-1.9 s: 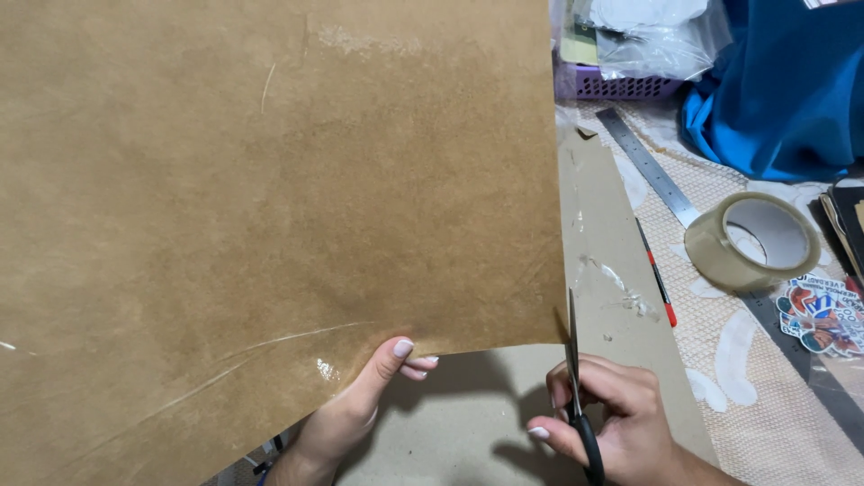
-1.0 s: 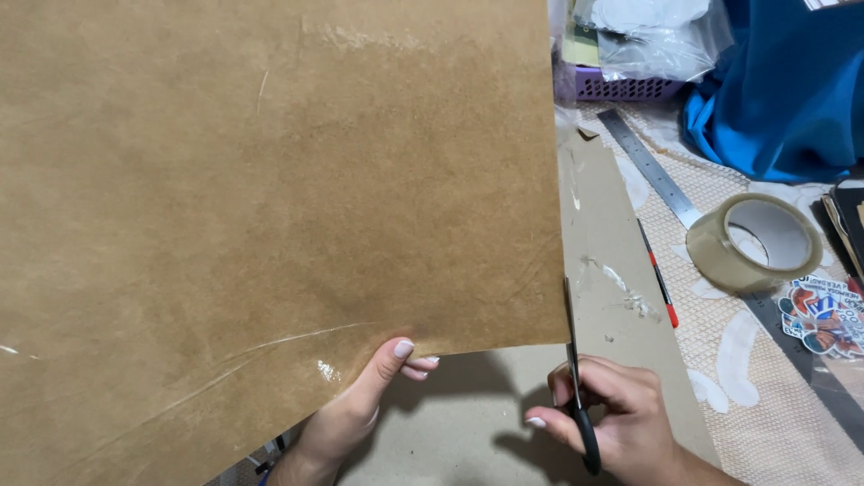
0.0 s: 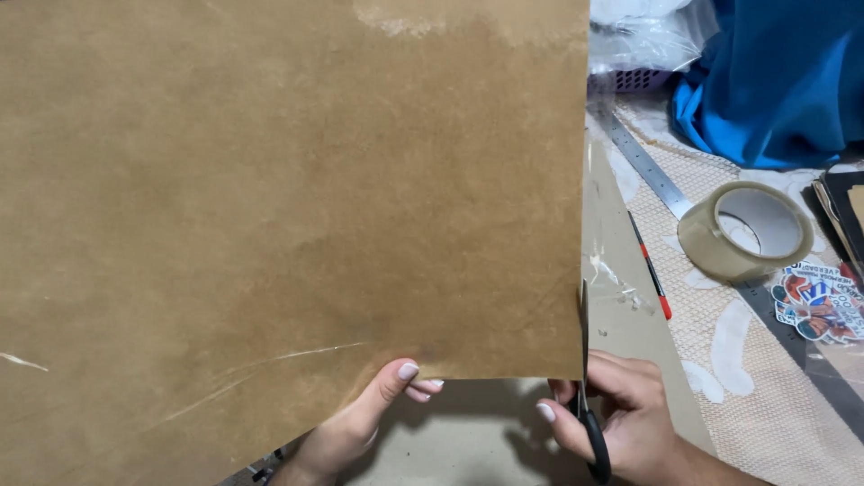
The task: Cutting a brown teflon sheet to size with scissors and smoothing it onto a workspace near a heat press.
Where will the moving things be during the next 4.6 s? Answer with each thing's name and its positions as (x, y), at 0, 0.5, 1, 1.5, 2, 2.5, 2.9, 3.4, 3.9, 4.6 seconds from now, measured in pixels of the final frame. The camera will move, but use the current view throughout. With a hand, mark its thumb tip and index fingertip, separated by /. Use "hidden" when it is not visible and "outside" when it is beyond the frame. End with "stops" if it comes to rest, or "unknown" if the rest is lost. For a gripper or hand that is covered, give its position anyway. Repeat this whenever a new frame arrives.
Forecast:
brown teflon sheet: (263, 189) (270, 193) (269, 194) (270, 196) (272, 211) (287, 222) (286, 223) (290, 236) (296, 239) (297, 238)
black-handled scissors: (585, 392) (588, 382) (587, 379) (588, 378) (595, 381) (606, 368) (607, 366) (611, 363) (617, 357) (615, 353)
left hand: (405, 363)/(433, 395) (411, 368)/(440, 397) (411, 368)/(441, 397) (412, 370)/(440, 400) (415, 376)/(439, 411) (424, 380)/(440, 423) (424, 382)/(437, 424) (423, 390)/(434, 430) stops
right hand: (539, 400)/(567, 403) (547, 393)/(563, 397) (550, 390)/(558, 388) (556, 391)/(559, 386) (564, 401)/(578, 394) (553, 395)/(588, 388) (556, 402)/(596, 390) (556, 387)/(589, 375) (555, 384)/(590, 371) (560, 373)/(599, 375)

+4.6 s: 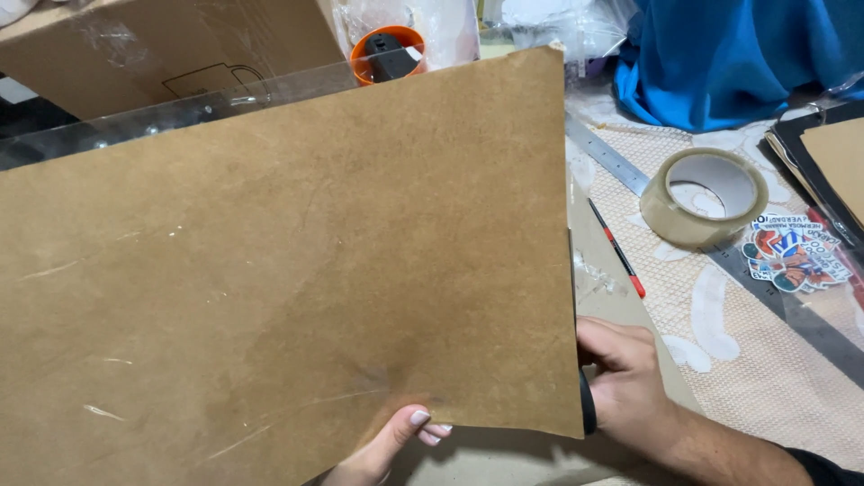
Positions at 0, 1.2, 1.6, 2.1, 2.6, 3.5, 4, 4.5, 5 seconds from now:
brown teflon sheet: (270, 286) (296, 299) (289, 290) (303, 299) (303, 298) (305, 300) (305, 300) (305, 299) (314, 298)
black-handled scissors: (578, 344) (608, 393) (602, 332) (622, 295) (625, 289) (627, 283) (627, 283) (625, 282) (626, 366)
left hand: (420, 409)/(437, 447) (433, 421)/(453, 448) (427, 413)/(445, 449) (436, 421)/(456, 450) (439, 424)/(458, 453) stops
right hand: (528, 373)/(567, 368) (541, 367)/(572, 349) (537, 367)/(562, 341) (556, 336)/(579, 318) (559, 327)/(593, 333) (561, 325)/(596, 327) (562, 324)/(599, 331) (561, 322)/(594, 326) (563, 325)/(602, 331)

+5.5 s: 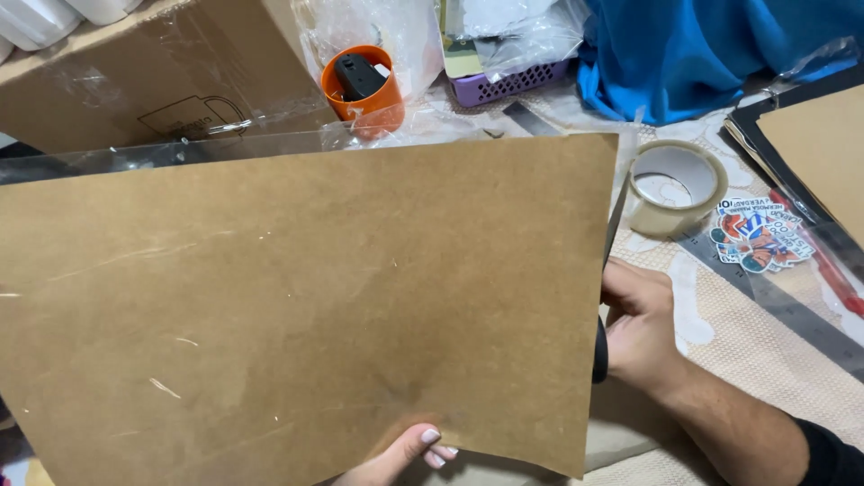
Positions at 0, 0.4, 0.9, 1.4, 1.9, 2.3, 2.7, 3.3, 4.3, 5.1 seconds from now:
brown teflon sheet: (308, 311) (319, 319) (322, 320) (347, 310) (411, 363) (417, 372) (417, 372) (417, 372) (417, 372) (429, 371)
black-handled scissors: (605, 263) (628, 247) (634, 243) (681, 207) (571, 356) (538, 398) (525, 425) (554, 402) (672, 346) (691, 362)
thin clear plastic strip: (636, 132) (663, 118) (700, 98) (742, 76) (509, 325) (469, 387) (445, 449) (372, 453) (591, 272) (522, 223)
left hand: (432, 426)/(449, 458) (437, 432)/(453, 461) (439, 433)/(453, 463) (438, 421)/(441, 464) (444, 441)/(455, 461) outside/(429, 462) (447, 431)/(447, 429) (343, 459)/(365, 441) (582, 265)/(579, 269) (559, 226)/(543, 193)
right hand: (542, 315)/(574, 307) (558, 292)/(588, 290) (567, 282)/(590, 288) (621, 234)/(635, 247) (575, 369)/(595, 365) (555, 413)/(566, 393) (581, 412)/(552, 408) (599, 445)/(561, 378) (698, 397)/(693, 353) (546, 311)/(559, 324)

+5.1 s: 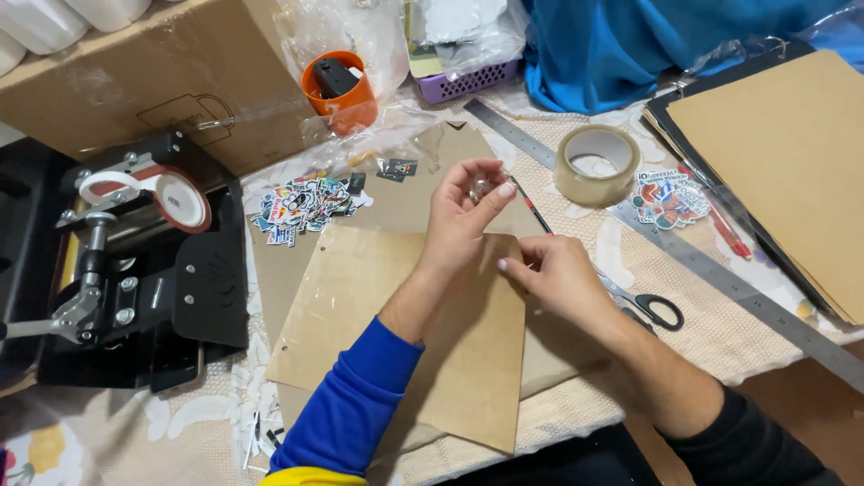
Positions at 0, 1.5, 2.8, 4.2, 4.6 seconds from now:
brown teflon sheet: (405, 324) (352, 370) (352, 370) (398, 352) (382, 417)
thin clear plastic strip: (479, 189) (455, 256) hidden (474, 241) (474, 241)
left hand: (508, 188)/(495, 162) (547, 420)/(476, 295) (426, 429)/(417, 290) (397, 463)/(415, 454) outside
right hand: (503, 265)/(515, 276) (533, 179)/(491, 216) (461, 259)/(424, 188) (553, 249)/(546, 295) (457, 363)/(465, 361)

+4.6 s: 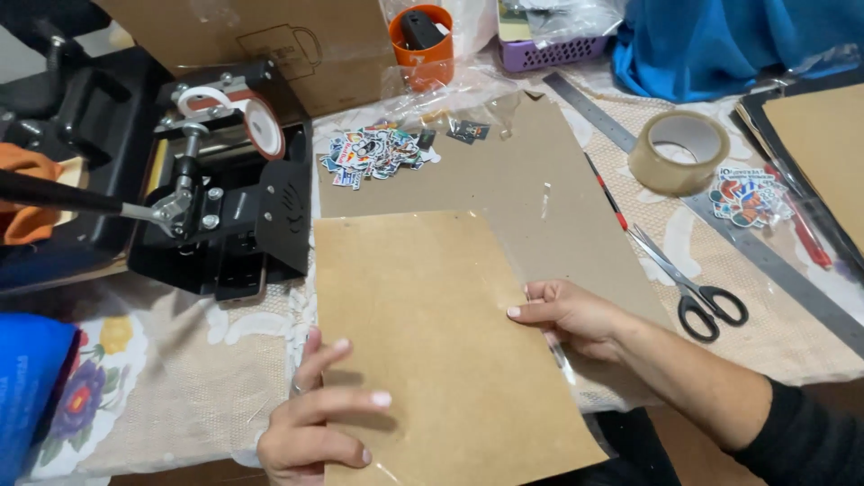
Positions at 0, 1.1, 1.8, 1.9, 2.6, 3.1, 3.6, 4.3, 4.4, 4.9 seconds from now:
brown teflon sheet: (439, 344) (403, 160) (352, 158) (325, 165) (297, 149) (315, 159) (317, 168) (293, 154) (283, 144) (283, 161)
black-handled scissors: (684, 286) (684, 286) (684, 286) (684, 286) (684, 286) (684, 286) (664, 266) (525, 310) (496, 298) (454, 215)
left hand: (342, 476)/(361, 464) (460, 333)/(476, 367) (448, 285)/(469, 299) (439, 283)/(460, 298) (422, 277)/(450, 302) (433, 273)/(458, 309) (440, 276)/(462, 310) (444, 272)/(470, 300) (441, 262)/(466, 296) (434, 259)/(461, 284)
right hand: (506, 315)/(514, 315) (565, 209)/(518, 184) (508, 284)/(506, 270) (519, 277)/(517, 266) (634, 267)/(628, 232) (619, 264)/(619, 258) (695, 321)/(685, 291) (535, 373)/(551, 340) (508, 360)/(534, 339) (486, 298)/(508, 289)

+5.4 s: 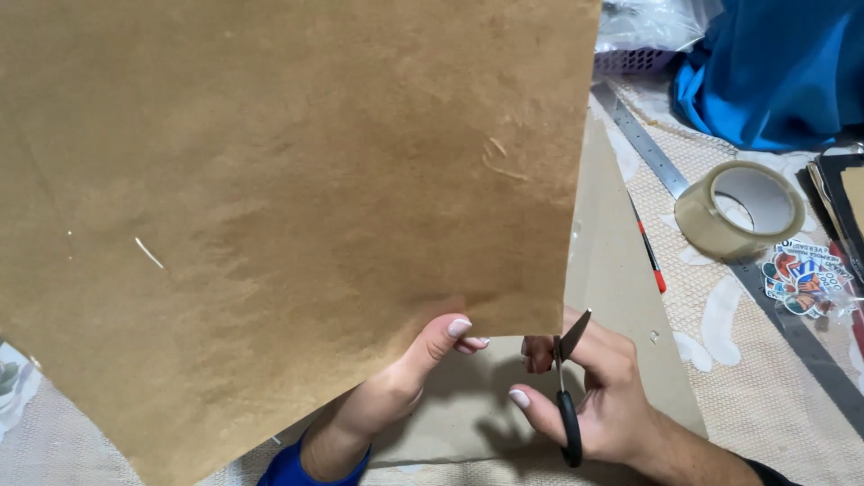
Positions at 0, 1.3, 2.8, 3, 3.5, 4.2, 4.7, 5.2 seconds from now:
brown teflon sheet: (283, 169) (286, 162) (270, 155) (271, 154) (296, 151) (358, 155) (354, 151) (364, 157)
black-handled scissors: (562, 367) (562, 361) (561, 361) (562, 358) (575, 370) (630, 348) (625, 340) (655, 340)
left hand: (455, 320)/(484, 348) (458, 317)/(485, 346) (455, 316)/(479, 346) (455, 315)/(480, 347) (462, 323)/(486, 354) (486, 342)/(502, 383) (486, 339)/(500, 379) (481, 349)/(498, 387)
right hand: (513, 387)/(543, 375) (517, 381)/(545, 373) (518, 369)/(547, 383) (518, 367)/(547, 381) (523, 379)/(554, 385) (561, 364)/(571, 366) (552, 364)/(564, 356) (535, 364)/(568, 358)

